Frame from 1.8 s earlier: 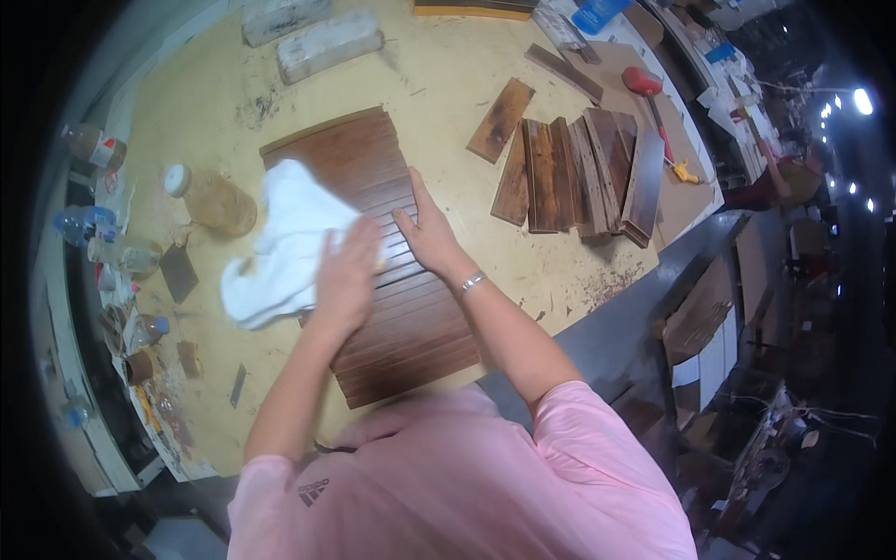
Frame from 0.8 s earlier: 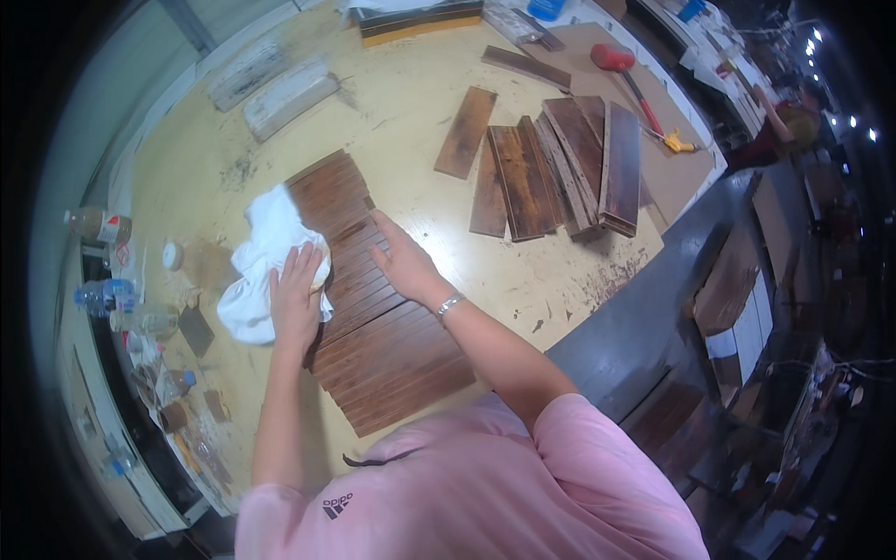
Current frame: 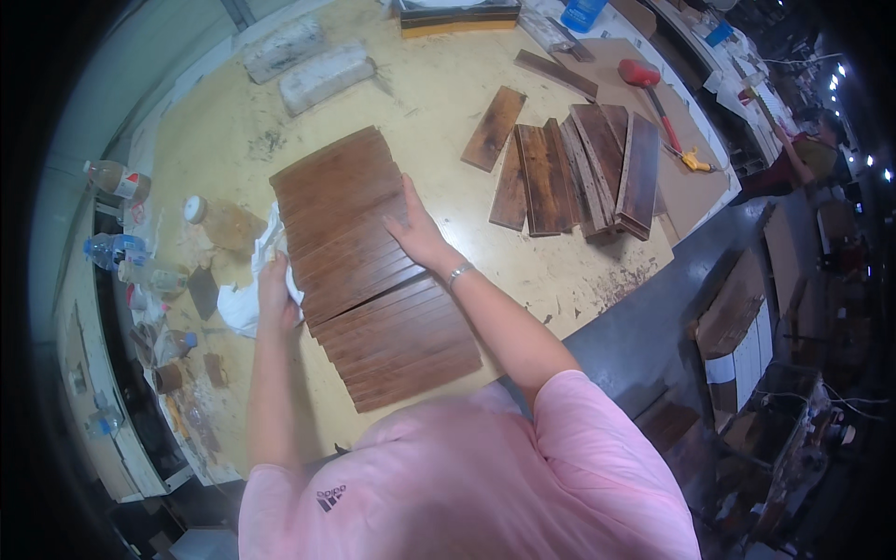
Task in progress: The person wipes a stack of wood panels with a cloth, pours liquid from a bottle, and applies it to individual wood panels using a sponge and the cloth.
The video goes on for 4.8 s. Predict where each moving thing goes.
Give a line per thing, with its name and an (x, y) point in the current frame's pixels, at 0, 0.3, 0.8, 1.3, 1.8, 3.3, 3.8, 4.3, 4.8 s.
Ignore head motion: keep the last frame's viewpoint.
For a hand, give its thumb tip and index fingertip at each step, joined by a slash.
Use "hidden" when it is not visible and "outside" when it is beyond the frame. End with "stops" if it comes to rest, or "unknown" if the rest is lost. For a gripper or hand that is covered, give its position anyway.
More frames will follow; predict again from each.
white cloth: (255, 287) (293, 258) (287, 237) (278, 245) (296, 231) (280, 295) (350, 308) (402, 295) (384, 312)
left hand: (280, 247)/(294, 244) (350, 245)/(358, 220) (306, 277)/(323, 246) (305, 266)/(322, 248) (315, 267)/(331, 251) (268, 340)/(273, 319) (379, 372)/(395, 335) (425, 343)/(451, 308) (368, 370)/(392, 341)
right hand: (384, 218)/(407, 174) (392, 231)/(408, 189) (390, 230)/(392, 191) (387, 235)/(385, 196) (390, 233)/(389, 194) (457, 351)/(475, 266) (437, 371)/(446, 287) (434, 372)/(434, 304) (436, 371)/(433, 302)

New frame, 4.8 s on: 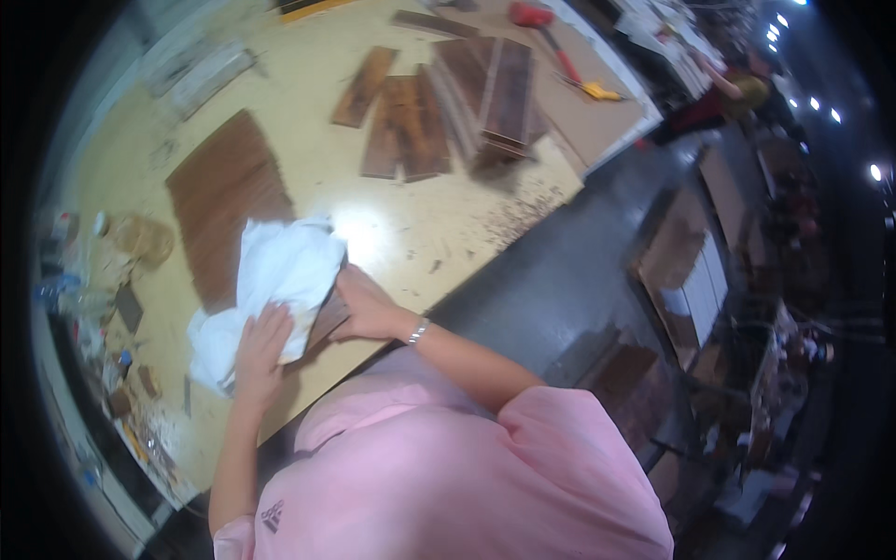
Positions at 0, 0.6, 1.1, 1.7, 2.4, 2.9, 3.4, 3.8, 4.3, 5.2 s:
white cloth: (273, 287) (190, 316) (188, 267) (177, 274) (157, 270) (169, 313) (190, 333) (201, 339) (215, 337) (203, 346)
left hand: (270, 350)/(284, 315) (198, 321)/(207, 316) (203, 295)/(203, 283) (179, 262)/(193, 249) (188, 274)/(185, 256) (200, 319)/(188, 291) (227, 332)/(220, 301) (262, 340)/(242, 306) (272, 351)/(257, 312) (241, 345)/(239, 323)
right hand: (334, 339)/(320, 268) (284, 243)/(303, 185) (279, 219)/(287, 172) (272, 187)/(283, 143) (268, 177)/(273, 139) (277, 222)/(269, 172) (282, 259)/(267, 221) (324, 346)/(284, 283) (327, 340)/(281, 284) (332, 328)/(302, 241)

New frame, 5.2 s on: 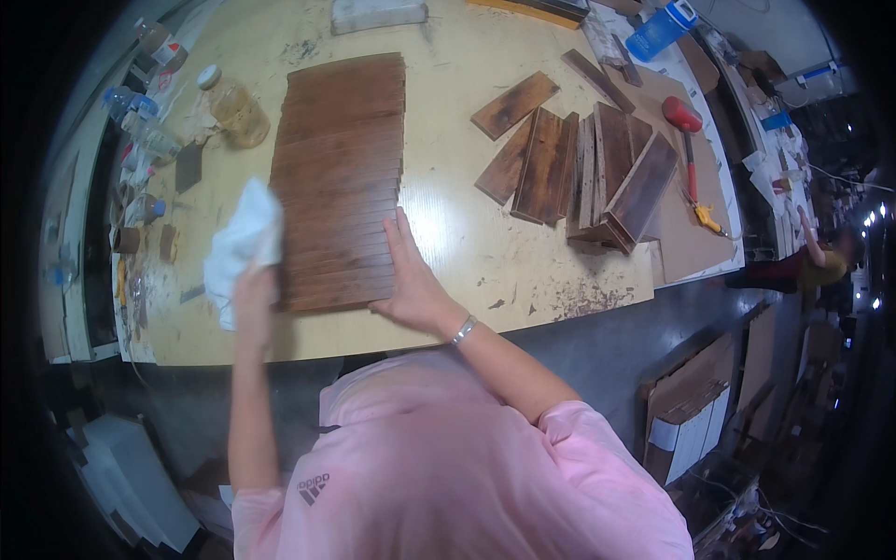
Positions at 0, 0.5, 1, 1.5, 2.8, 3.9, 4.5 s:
white cloth: (242, 249) (323, 224) (297, 205) (311, 257) (276, 246) (283, 233) (263, 241)
left hand: (280, 270)/(289, 249) (338, 281)/(360, 243) (294, 276)/(308, 242) (358, 317)/(369, 283) (267, 313)/(281, 287) (304, 301)/(322, 272) (222, 238)/(243, 222)
right hand: (373, 305)/(392, 213) (369, 306)/(391, 216) (373, 305)/(397, 214) (369, 296)/(393, 216) (374, 300)/(394, 213) (375, 305)/(398, 215) (373, 282)/(391, 196)

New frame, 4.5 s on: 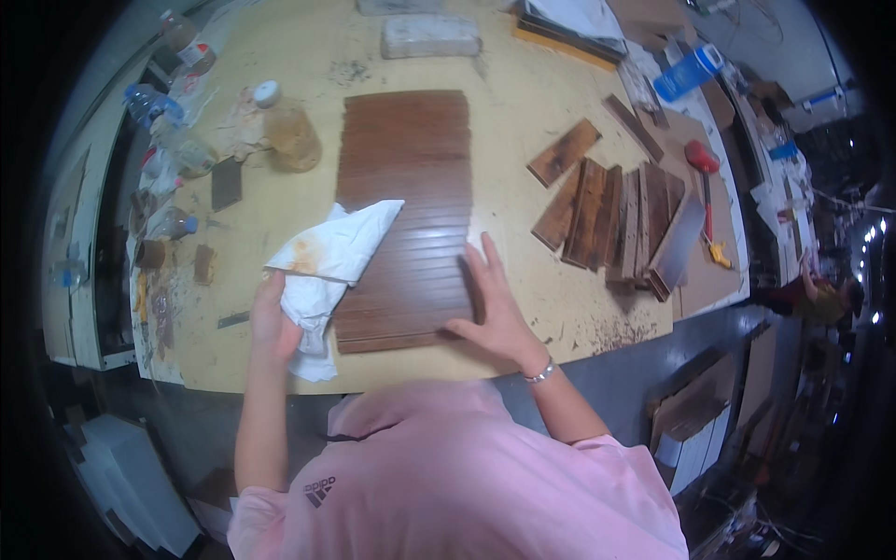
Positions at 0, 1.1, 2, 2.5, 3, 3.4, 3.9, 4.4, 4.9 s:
white cloth: (322, 273) (277, 290) (276, 295) (290, 297) (301, 288) (281, 275) (281, 313) (312, 303) (368, 287)
white-capped bottle of amber liquid: (287, 130) (257, 213) (258, 204) (275, 149) stops
left hand: (278, 268)/(298, 251) (216, 265)/(233, 240) (221, 270)/(232, 255) (258, 276)/(264, 257) (319, 261)/(330, 241) (299, 290)/(310, 263) (293, 318)/(298, 289) (345, 343)/(351, 319) (399, 326)/(410, 290)
right hand: (446, 323)/(467, 244) (290, 206)/(256, 194) (288, 196)/(264, 176) (316, 183)/(327, 116) unknown

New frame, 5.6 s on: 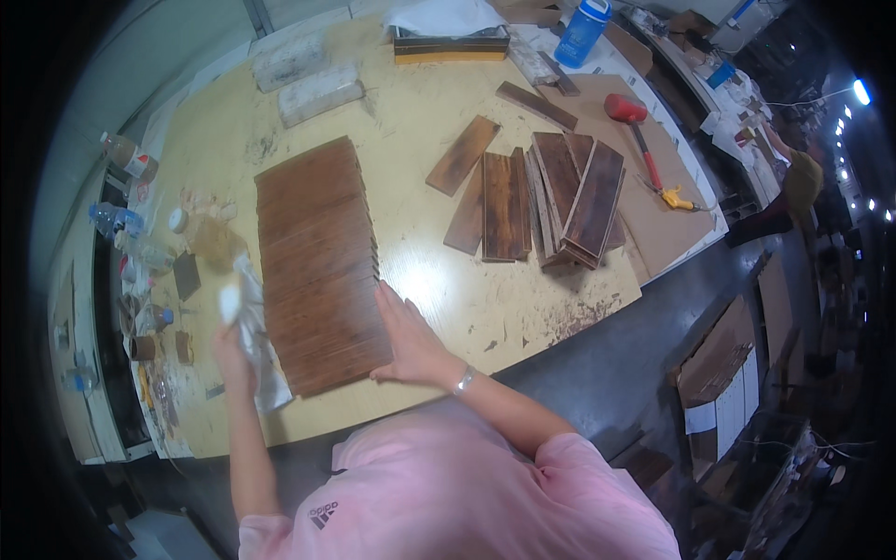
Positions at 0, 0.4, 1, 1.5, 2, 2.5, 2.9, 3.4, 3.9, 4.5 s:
white cloth: (252, 329) (316, 253) (300, 208) (284, 187) (257, 198) (286, 199) (282, 203) (253, 242) stops
white-capped bottle of amber liquid: (210, 238) (210, 238) (210, 238) (210, 238) (210, 238) (210, 238) (210, 238) (203, 240) (181, 230) (164, 234)
left hand: (238, 325)/(242, 308) (346, 291)/(357, 253) (313, 177)/(319, 148) (325, 182)/(328, 157) (295, 185)/(293, 163) (318, 218)/(318, 193) (310, 246)/(313, 217) (220, 263)/(196, 252) (192, 228)/(172, 224) (184, 298)/(175, 287)
right hand: (375, 370)/(385, 288) (370, 267)/(394, 218) (346, 153)/(346, 140) (355, 153)/(349, 143) (356, 154)/(349, 144) (356, 151)/(352, 140) (353, 153)/(350, 143) (365, 162)/(377, 144) (225, 235)/(219, 193) (180, 488)/(136, 445)

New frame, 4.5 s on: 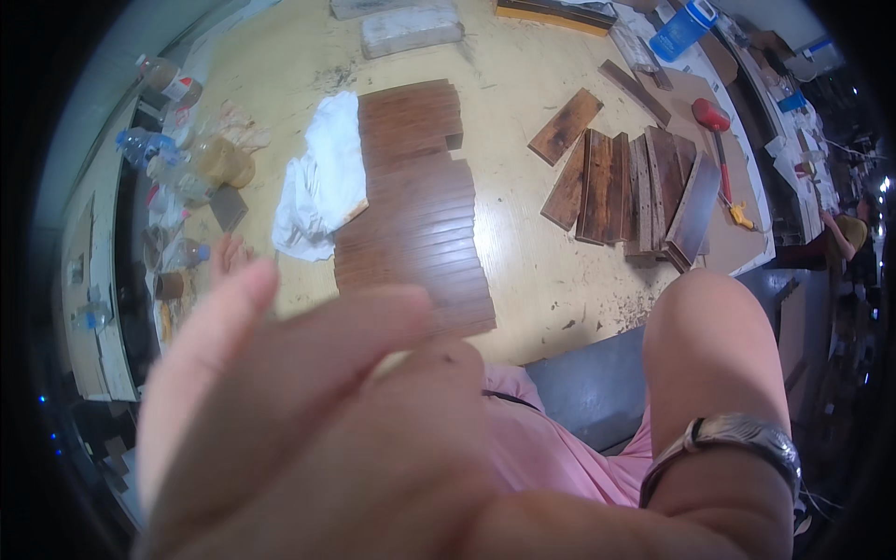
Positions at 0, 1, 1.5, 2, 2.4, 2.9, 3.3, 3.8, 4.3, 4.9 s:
white cloth: (322, 179) (322, 179) (322, 179) (322, 179) (332, 167) (338, 183) (284, 210) (327, 183) (331, 258) (289, 190)
dark brown wood panel: hidden hidden hidden (367, 369) (425, 336) (430, 336) (414, 332) (351, 280) (405, 190) (375, 197)
left hand: (228, 240)/(216, 225) (288, 480)/(280, 459) unknown
right hand: (303, 544)/(230, 508) outside unknown

